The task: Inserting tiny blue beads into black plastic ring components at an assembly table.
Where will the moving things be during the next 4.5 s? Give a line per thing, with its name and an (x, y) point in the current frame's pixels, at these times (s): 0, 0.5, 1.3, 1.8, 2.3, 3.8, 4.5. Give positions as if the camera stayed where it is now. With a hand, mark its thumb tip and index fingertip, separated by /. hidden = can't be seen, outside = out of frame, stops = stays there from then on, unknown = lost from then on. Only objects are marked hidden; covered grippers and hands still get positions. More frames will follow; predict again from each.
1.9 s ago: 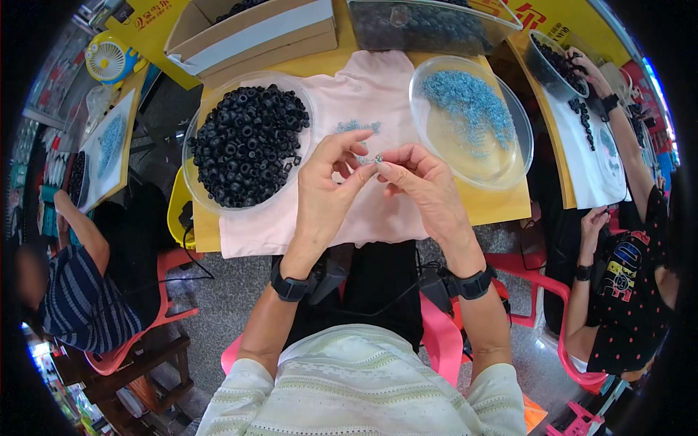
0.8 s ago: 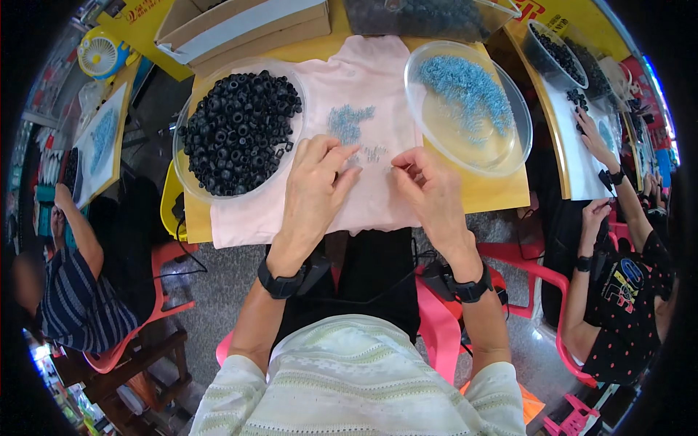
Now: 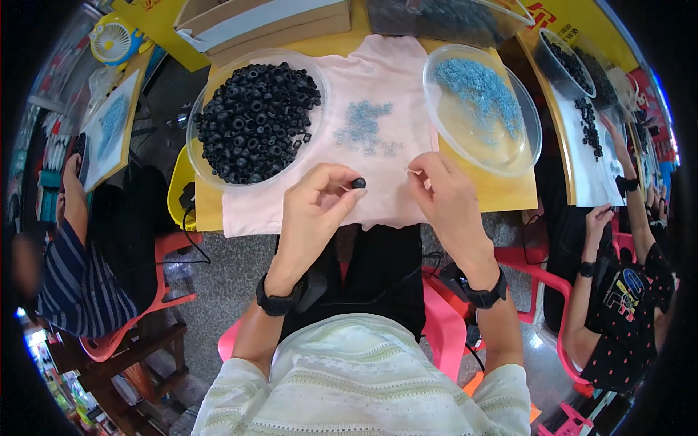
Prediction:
small blue metal spring: (410, 171) (374, 214) (353, 213) hidden hidden hidden hidden
black plastic ring housing: (359, 183) (347, 213) (349, 213) (331, 193) (341, 200) (363, 221) (364, 212)
left hand: (359, 191)/(356, 174) (332, 217)/(346, 198) (337, 219)/(346, 203) (320, 197)/(329, 186) (332, 205)/(338, 196) (356, 235)/(353, 218) (358, 224)/(358, 207)
right hand: (415, 179)/(417, 171) (384, 217)/(384, 202) (364, 219)/(360, 200) (341, 169)/(339, 159) (307, 143)/(304, 136) (392, 209)/(386, 194) (382, 209)/(380, 193)

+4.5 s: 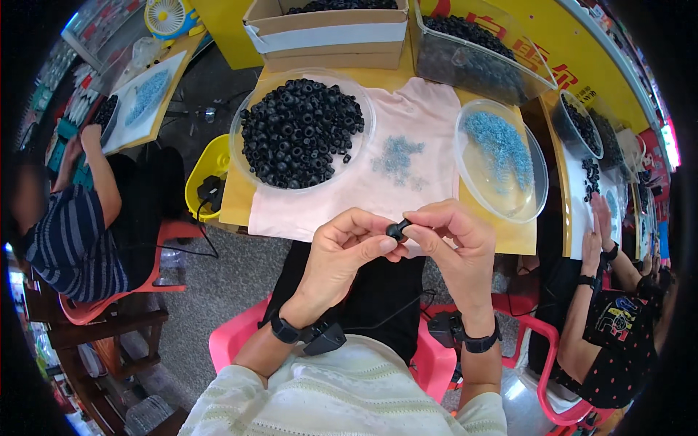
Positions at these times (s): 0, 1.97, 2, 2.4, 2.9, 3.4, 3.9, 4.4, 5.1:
black plastic ring housing: (394, 231) hidden hidden hidden hidden hidden hidden hidden (419, 209)
left hand: (387, 240)/(389, 226) (366, 219)/(370, 219) (363, 218)/(367, 218) (349, 213)/(357, 211) (356, 205)/(361, 207) (364, 210)/(373, 220) (370, 246)/(381, 249) (395, 247)/(411, 255) (394, 198)/(419, 213)
right hand: (411, 230)/(412, 216) (383, 249)/(400, 233) (381, 249)/(398, 234) (374, 239)/(392, 225) (373, 228)/(389, 214) (366, 231)/(380, 221) (365, 267)/(382, 259) (394, 252)/(403, 236) (414, 215)/(431, 202)

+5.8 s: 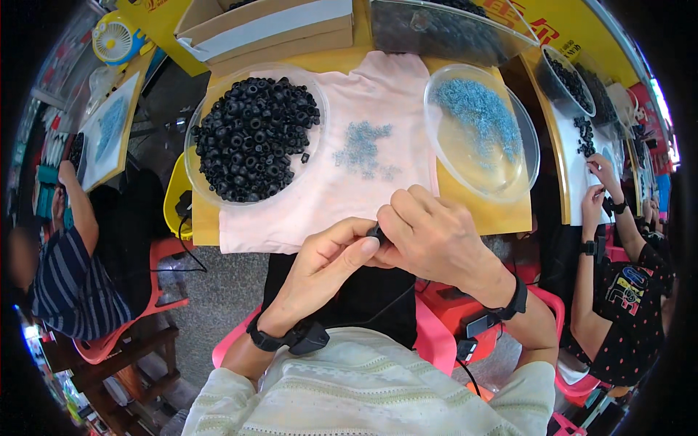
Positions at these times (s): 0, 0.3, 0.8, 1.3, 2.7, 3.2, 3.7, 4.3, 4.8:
black plastic ring housing: (375, 234) (378, 235) (411, 188) (453, 125) hidden hidden hidden hidden hidden
pink plastic armchair: (338, 351) (338, 351) (338, 351) (338, 351) (338, 351) (338, 351) (339, 352) (346, 366) (337, 336)
left hand: (370, 239)/(389, 230) (375, 243)/(385, 232) (366, 249)/(379, 248) (327, 219)/(355, 220) (251, 277)/(251, 272) (244, 287)/(251, 289) (244, 301)/(245, 298) (255, 295)/(255, 295) (202, 237)/(208, 229)
right hand: (373, 242)/(396, 223) (374, 243)/(400, 229) (368, 259)/(385, 253) (431, 132)/(447, 116) (402, 299)/(404, 298) (398, 295)/(398, 296) (403, 304)/(403, 304) (423, 315)/(425, 312) (420, 293)/(423, 290)

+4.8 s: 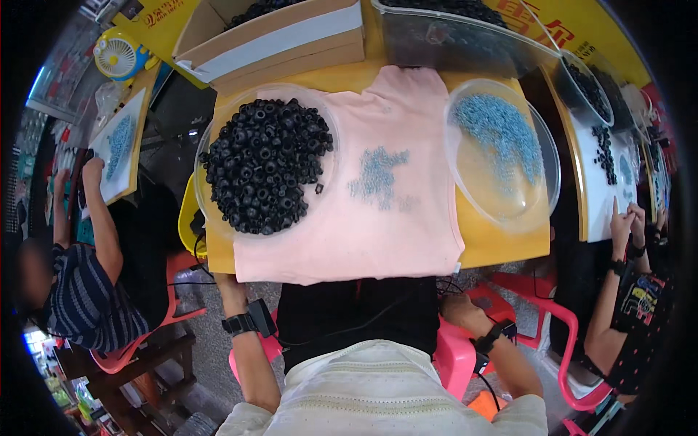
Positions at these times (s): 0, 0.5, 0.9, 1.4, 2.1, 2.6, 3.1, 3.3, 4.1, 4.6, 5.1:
small blue metal spring: hidden hidden hidden hidden (402, 167) (402, 166) (403, 176) (403, 176) (399, 178) (403, 178) (401, 183)
left hand: (219, 255)/(224, 246) (179, 265)/(171, 245) (405, 430)/(439, 412) (385, 202)/(388, 186) (395, 171)/(399, 161) (397, 168)/(402, 161) (397, 187)/(399, 171) (396, 188)/(398, 171) (389, 179)/(396, 185) (395, 177)/(400, 179) (390, 174)/(393, 183)
right hand: (438, 308)/(441, 305) (462, 297)/(465, 291) (416, 173)/(417, 160) (407, 170)/(414, 157) (411, 170)/(411, 163) (412, 171)/(414, 164) (413, 178)/(410, 176) (414, 179)/(410, 180) (406, 185)/(407, 179) (407, 184)/(406, 180) (411, 189)/(409, 184)

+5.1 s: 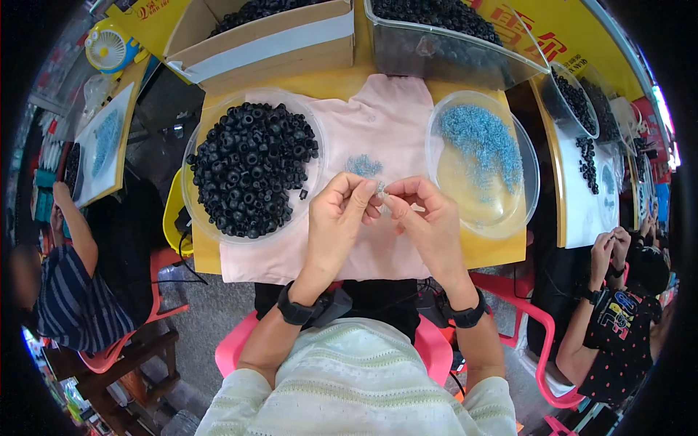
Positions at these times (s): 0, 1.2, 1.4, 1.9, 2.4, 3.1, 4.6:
small blue metal spring: (382, 191) (391, 205) (391, 202) (393, 186) (390, 218) hidden (368, 269)
left hand: (371, 182)/(374, 190) (383, 190)/(383, 205) (384, 192)/(386, 209) (379, 185)/(380, 186) (383, 225)/(386, 213) (401, 264)/(405, 238) (274, 216)/(276, 195)
right hand: (391, 197)/(390, 192) (400, 206)/(396, 198) (403, 205)/(399, 197) (401, 188)/(402, 182) (398, 220)/(399, 217) (394, 275)/(387, 253) (373, 272)/(377, 266)

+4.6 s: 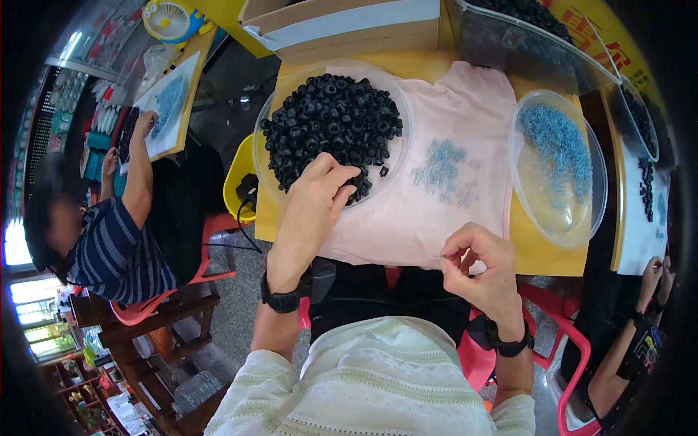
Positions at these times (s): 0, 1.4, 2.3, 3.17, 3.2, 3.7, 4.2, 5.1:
small blue metal spring: (440, 257) (452, 252) (446, 240) (375, 244) (376, 243) (433, 215) hidden hidden
black plastic ring housing: hidden (429, 235) (442, 241) (373, 243) (373, 242) (432, 214) (456, 223) (450, 276)
small black plastic insert: hidden hidden hidden hidden hidden (456, 196) (466, 224) (463, 291)
left hand: (349, 191)/(354, 169) (415, 238)/(430, 216) (429, 244)/(441, 226) (359, 249)/(373, 233) (359, 248)/(372, 232) (417, 219)/(430, 205) (447, 231)/(453, 213) (436, 282)/(445, 266)
right hand: (444, 262)/(450, 255) (461, 259)/(466, 249) (453, 256)/(456, 237) (394, 164)/(389, 162) (394, 162)/(389, 159) (460, 203)/(457, 186) (470, 238)/(473, 223) (469, 298)/(469, 283)

